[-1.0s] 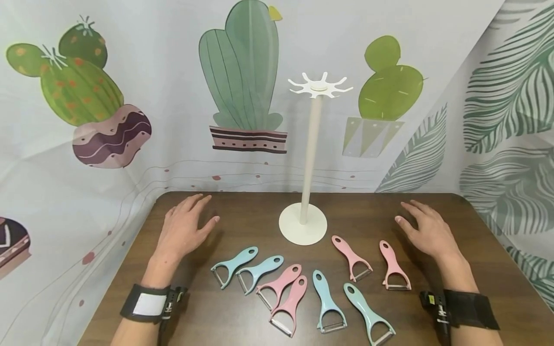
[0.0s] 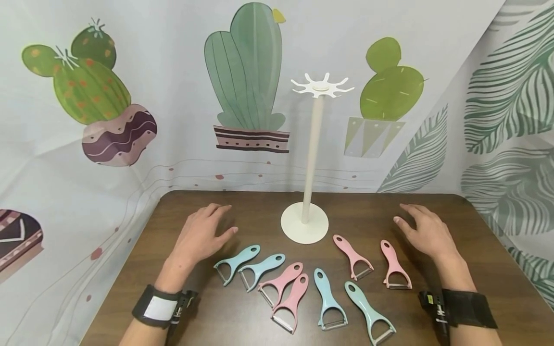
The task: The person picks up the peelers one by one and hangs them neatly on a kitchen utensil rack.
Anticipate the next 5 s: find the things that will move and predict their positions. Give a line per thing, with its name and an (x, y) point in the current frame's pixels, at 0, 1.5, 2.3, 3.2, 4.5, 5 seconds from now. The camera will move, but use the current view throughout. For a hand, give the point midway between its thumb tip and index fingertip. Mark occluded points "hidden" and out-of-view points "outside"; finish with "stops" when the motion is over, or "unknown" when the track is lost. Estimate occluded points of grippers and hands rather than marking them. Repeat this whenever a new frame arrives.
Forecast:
light blue peeler: (238, 261) (244, 257) (244, 253) (248, 249) (259, 239) (265, 233)
left hand: (229, 217) (252, 250) (250, 250) (255, 245) (266, 235) (271, 230)
right hand: (394, 211) (384, 212) (372, 212) (355, 214) (331, 209) (318, 202)

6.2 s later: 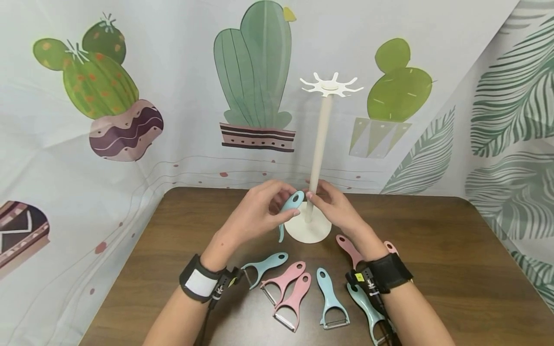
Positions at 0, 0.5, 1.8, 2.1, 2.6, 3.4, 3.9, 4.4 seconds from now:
light blue peeler: (287, 209) (294, 191) (286, 126) (290, 112) (299, 106) (305, 111) (306, 111) (309, 116)
left hand: (293, 204) (298, 185) (289, 116) (292, 101) (301, 95) (309, 100) (309, 102) (286, 94)

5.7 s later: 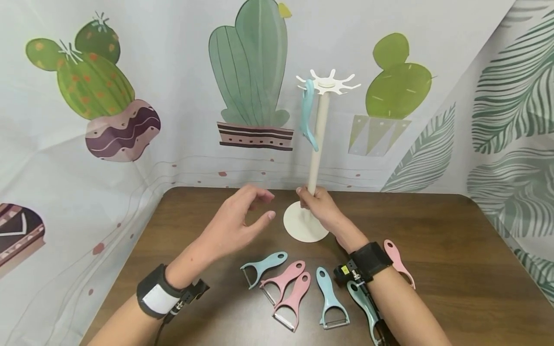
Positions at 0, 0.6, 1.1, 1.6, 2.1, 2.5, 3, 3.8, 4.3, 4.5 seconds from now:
light blue peeler: (264, 265) (264, 265) (264, 265) (266, 265) (265, 265) (265, 262) (264, 245) (262, 202) (270, 170) (271, 157)
left hand: (268, 206) (269, 235) (267, 251) (267, 258) (267, 262) (267, 260) (266, 241) (260, 200) (266, 170) (267, 156)

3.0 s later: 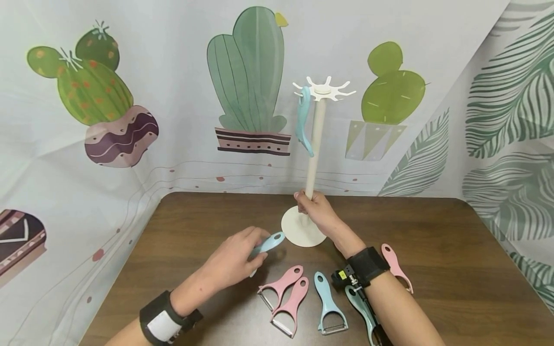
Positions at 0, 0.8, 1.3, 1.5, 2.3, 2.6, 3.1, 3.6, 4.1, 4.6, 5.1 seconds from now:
light blue peeler: (262, 249) (259, 207) (268, 175) (269, 161) (273, 110) (281, 102) (286, 104) (290, 107) (292, 109) stops
left hand: (264, 245) (258, 204) (264, 175) (265, 161) (270, 110) (277, 104) (282, 105) (286, 108) (287, 111) (284, 115) (279, 144)

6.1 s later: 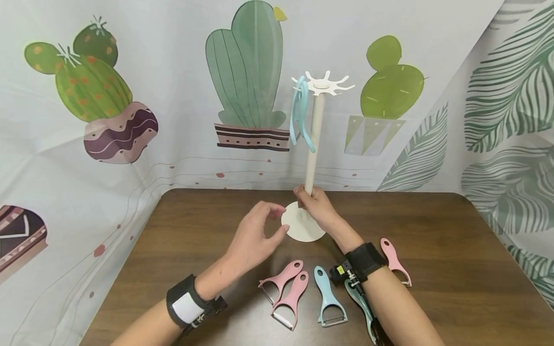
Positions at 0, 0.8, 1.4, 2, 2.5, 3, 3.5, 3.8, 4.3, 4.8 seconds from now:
pink peeler: (281, 279) (281, 279) (283, 279) (284, 279) (280, 264) (271, 238) (272, 217) (273, 204) (278, 173) (279, 154)
left hand: (281, 219) (280, 265) (282, 277) (282, 277) (279, 263) (270, 237) (269, 216) (271, 202) (272, 174) (273, 155)

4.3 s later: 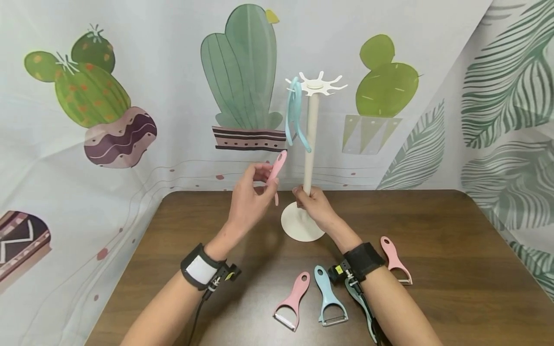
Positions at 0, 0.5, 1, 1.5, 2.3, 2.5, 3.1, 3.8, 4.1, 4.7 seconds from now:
pink peeler: (274, 173) (275, 155) (276, 137) (278, 113) (287, 86) (292, 82) (301, 84) (303, 101) stops
left hand: (269, 174) (270, 156) (271, 139) (272, 116) (282, 90) (284, 90) (285, 98) (284, 104) (276, 119) (277, 161)

